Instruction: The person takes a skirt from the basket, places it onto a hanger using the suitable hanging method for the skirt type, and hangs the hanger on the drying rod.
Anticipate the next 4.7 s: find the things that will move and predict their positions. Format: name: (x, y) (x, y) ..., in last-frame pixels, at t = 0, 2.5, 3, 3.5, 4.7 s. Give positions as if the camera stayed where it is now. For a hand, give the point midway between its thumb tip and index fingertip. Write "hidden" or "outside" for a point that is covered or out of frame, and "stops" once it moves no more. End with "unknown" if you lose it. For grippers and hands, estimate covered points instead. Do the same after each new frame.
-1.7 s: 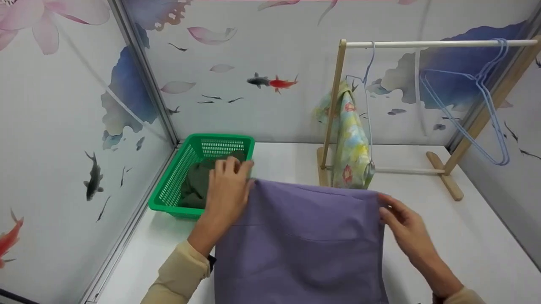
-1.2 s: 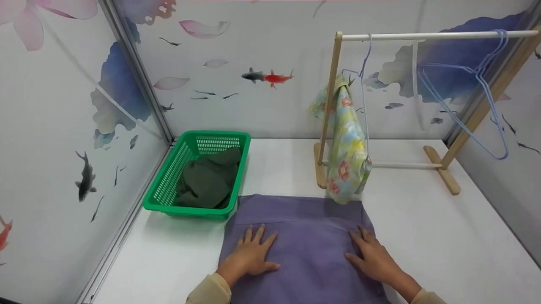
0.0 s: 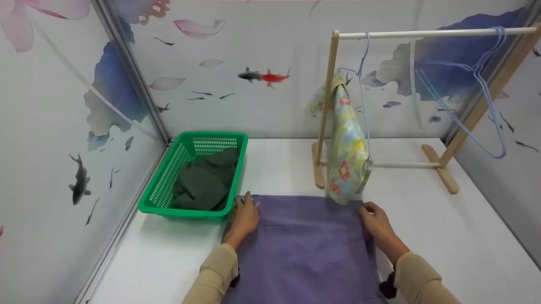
purple skirt: (303, 249) (327, 243) (300, 248) (302, 241) (299, 242)
left hand: (259, 197) (247, 158) (291, 239) (288, 232) unknown

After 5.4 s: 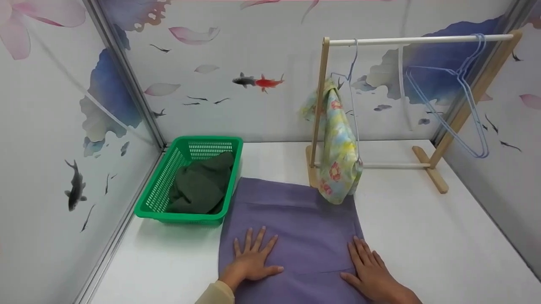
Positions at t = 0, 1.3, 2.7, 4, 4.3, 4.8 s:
right hand: (349, 257) (450, 176) (483, 143) (465, 145) (465, 140) (455, 140)

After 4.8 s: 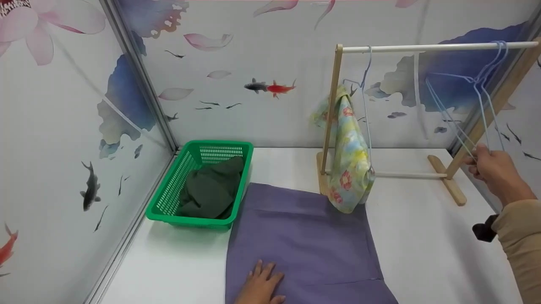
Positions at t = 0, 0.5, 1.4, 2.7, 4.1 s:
blue wire hanger: (467, 101) (474, 100) (453, 112) (407, 224) (395, 238)
left hand: (289, 286) (289, 285) (289, 287) (291, 288) (322, 296)
right hand: (473, 151) (475, 150) (462, 175) (423, 277) outside

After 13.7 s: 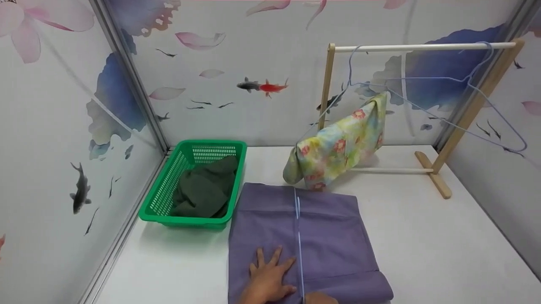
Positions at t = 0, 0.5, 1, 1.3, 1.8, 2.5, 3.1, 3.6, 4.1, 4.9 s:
purple skirt: (304, 245) (306, 244) (307, 244) (306, 241) (331, 256) (336, 272) (338, 274) (341, 270) (343, 276) (355, 266)
blue wire hanger: hidden hidden (306, 231) (315, 219) (325, 208) (344, 210) (347, 221) (339, 216) (351, 228) (365, 214)
left hand: (301, 273) (305, 272) (309, 268) (300, 243) (269, 195) (265, 220) (259, 227) (251, 228) (259, 229) (279, 206)

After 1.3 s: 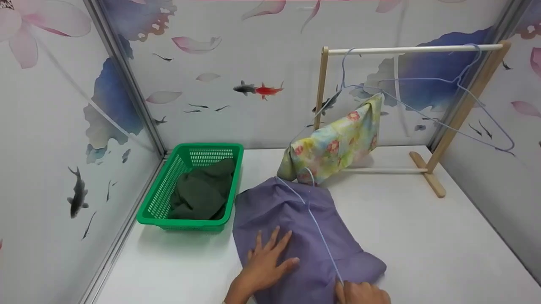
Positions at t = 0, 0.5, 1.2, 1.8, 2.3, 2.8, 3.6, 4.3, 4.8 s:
purple skirt: (303, 241) (327, 255) (332, 270) (334, 272) (337, 268) (338, 274) (351, 264) (418, 187) (414, 162)
blue wire hanger: (311, 220) (321, 207) (339, 209) (342, 220) (334, 215) (346, 226) (360, 213) (457, 118) (441, 101)
left hand: (297, 243) (266, 196) (262, 221) (256, 228) (248, 228) (256, 229) (276, 207) (268, 216) (266, 219)
right hand: (347, 291) (400, 260) (415, 235) (408, 248) (424, 248) unknown

